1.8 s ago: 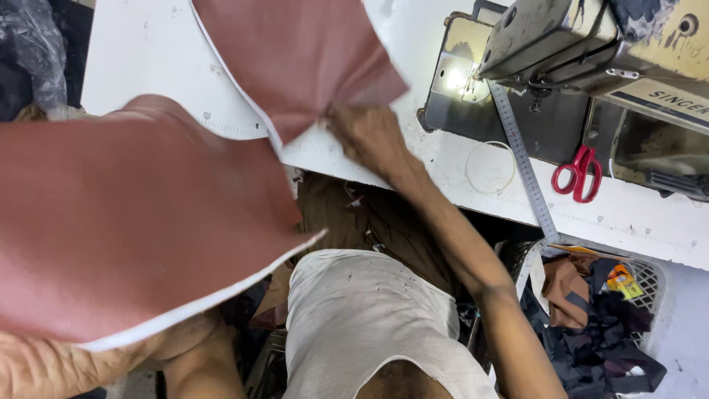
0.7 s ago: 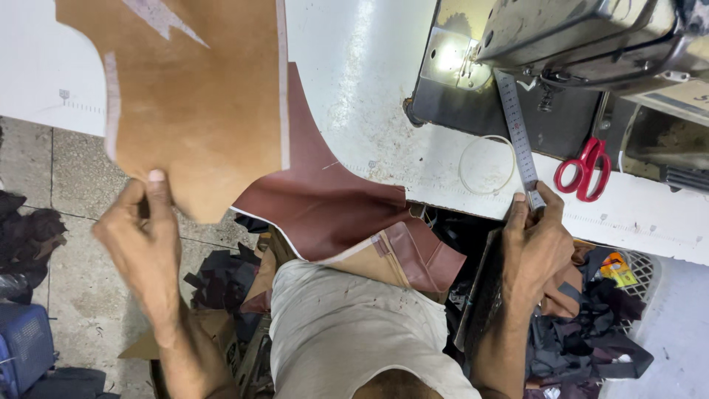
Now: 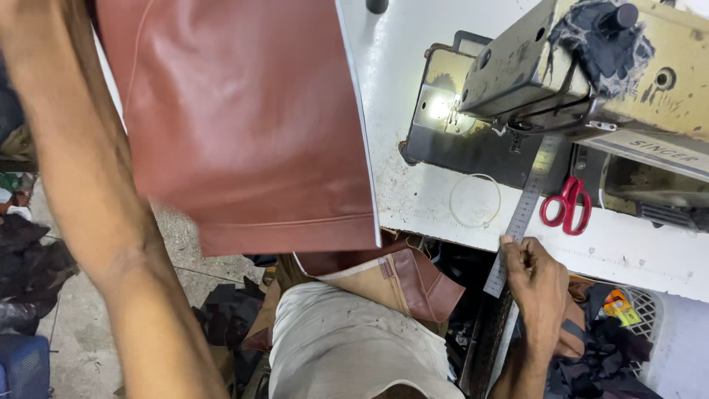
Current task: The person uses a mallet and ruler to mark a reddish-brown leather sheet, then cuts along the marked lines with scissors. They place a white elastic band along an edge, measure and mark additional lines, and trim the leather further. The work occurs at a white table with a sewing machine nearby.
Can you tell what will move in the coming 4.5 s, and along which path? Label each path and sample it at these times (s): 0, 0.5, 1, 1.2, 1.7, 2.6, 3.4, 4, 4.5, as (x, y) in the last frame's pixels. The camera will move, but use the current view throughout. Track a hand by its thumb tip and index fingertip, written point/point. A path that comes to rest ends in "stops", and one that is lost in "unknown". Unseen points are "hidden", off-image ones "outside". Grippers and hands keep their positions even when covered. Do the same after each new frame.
large reddish-brown leather panel with stitched hem: (249, 116) (349, 143) stops
reddish-brown leather piece with tan backing: (388, 275) (388, 275) (374, 277) (384, 257) stops
steel ruler: (524, 211) (535, 289) (409, 228) (399, 231) (444, 208) (351, 236) (382, 255) (373, 246) (379, 249)
left hand: outside (182, 161)/(134, 146) (341, 286)/(356, 265) (325, 235)/(315, 221) (391, 239)/(384, 204) (408, 265)/(391, 268) (372, 246)/(366, 221) (369, 242)/(367, 221) (369, 238)/(370, 221)
right hand: (508, 243)/(518, 259) (541, 344)/(539, 347) (439, 288)/(439, 292) (430, 288)/(430, 294) (445, 294)/(449, 292) (426, 292)/(436, 283) (419, 306)/(421, 319) (445, 273)/(440, 275) (376, 162)/(369, 169)

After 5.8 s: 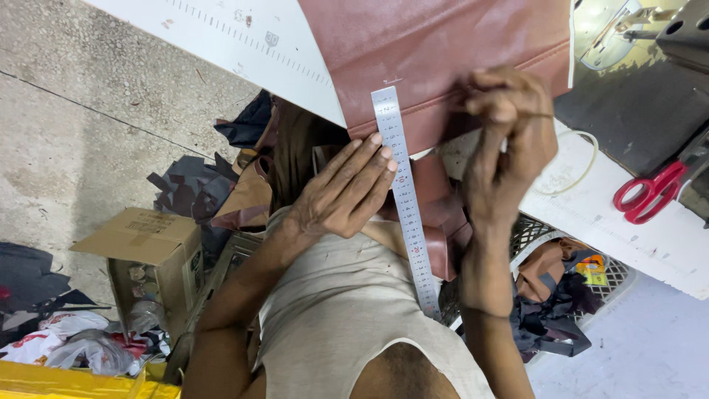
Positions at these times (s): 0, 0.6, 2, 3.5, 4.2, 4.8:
reddish-brown leather piece with tan backing: (430, 216) (430, 216) (430, 216) (430, 216) (430, 216) (391, 200)
steel ruler: (407, 203) (383, 87) (376, 80) (384, 75) (362, 77) (279, 114)
left hand: (388, 175)/(394, 160) (369, 98)/(366, 59) (397, 139)/(363, 20) (405, 138)/(373, 23) (346, 169)/(329, 131) (267, 107)/(259, 130)
right hand: (501, 107)/(479, 115) (411, 221)/(420, 242) (402, 188)/(405, 209) unknown

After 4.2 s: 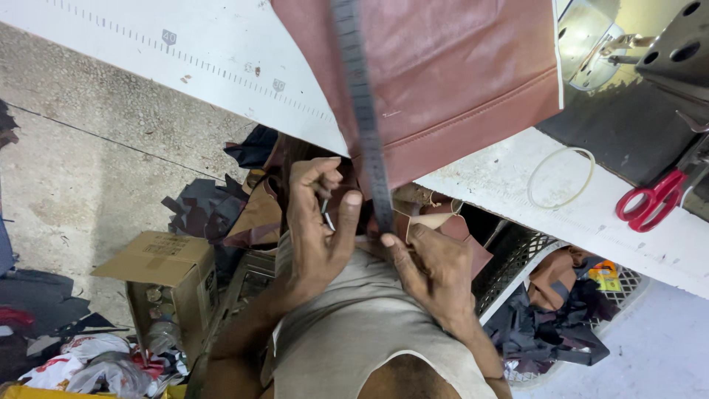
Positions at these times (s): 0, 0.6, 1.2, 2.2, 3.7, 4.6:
reddish-brown leather piece with tan backing: (427, 222) (397, 218) stops
steel ruler: (363, 105) (287, 143) (263, 159) (256, 157) stops
thin marking pen: hidden hidden hidden (488, 185) (481, 152) (451, 134)
left hand: (352, 193)/(334, 158) (275, 139)/(268, 159) (274, 151)/(257, 164) (278, 150)/(251, 166) (281, 153)/(252, 170) (281, 153)/(249, 173)
right hand: (384, 238)/(389, 231) (457, 213)/(461, 205) (563, 379)/(513, 338) (516, 170)/(460, 170) (475, 145)/(462, 133) (444, 129)/(435, 115)

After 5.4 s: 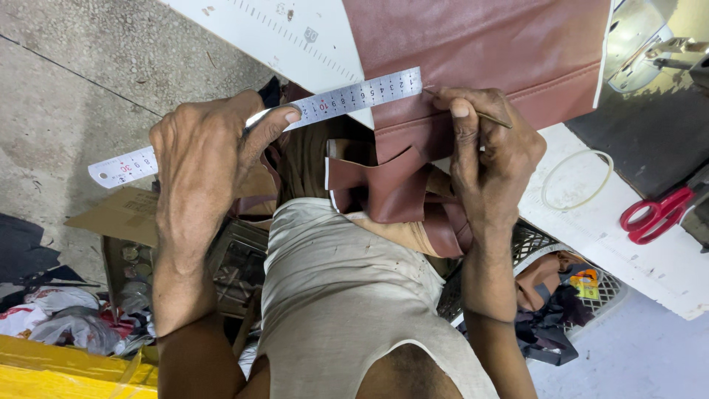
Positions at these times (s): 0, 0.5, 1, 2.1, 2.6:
steel ruler: (258, 126) (235, 57) outside outside outside
thin marking pen: (469, 107) (506, 86) (509, 88) (518, 59) outside
left hand: (293, 117)/(249, 137) (255, 58)/(215, 72) outside outside outside
right hand: (458, 94)/(448, 92) (514, 84)/(490, 73) (521, 83)/(495, 69) (521, 57)/(501, 32) outside

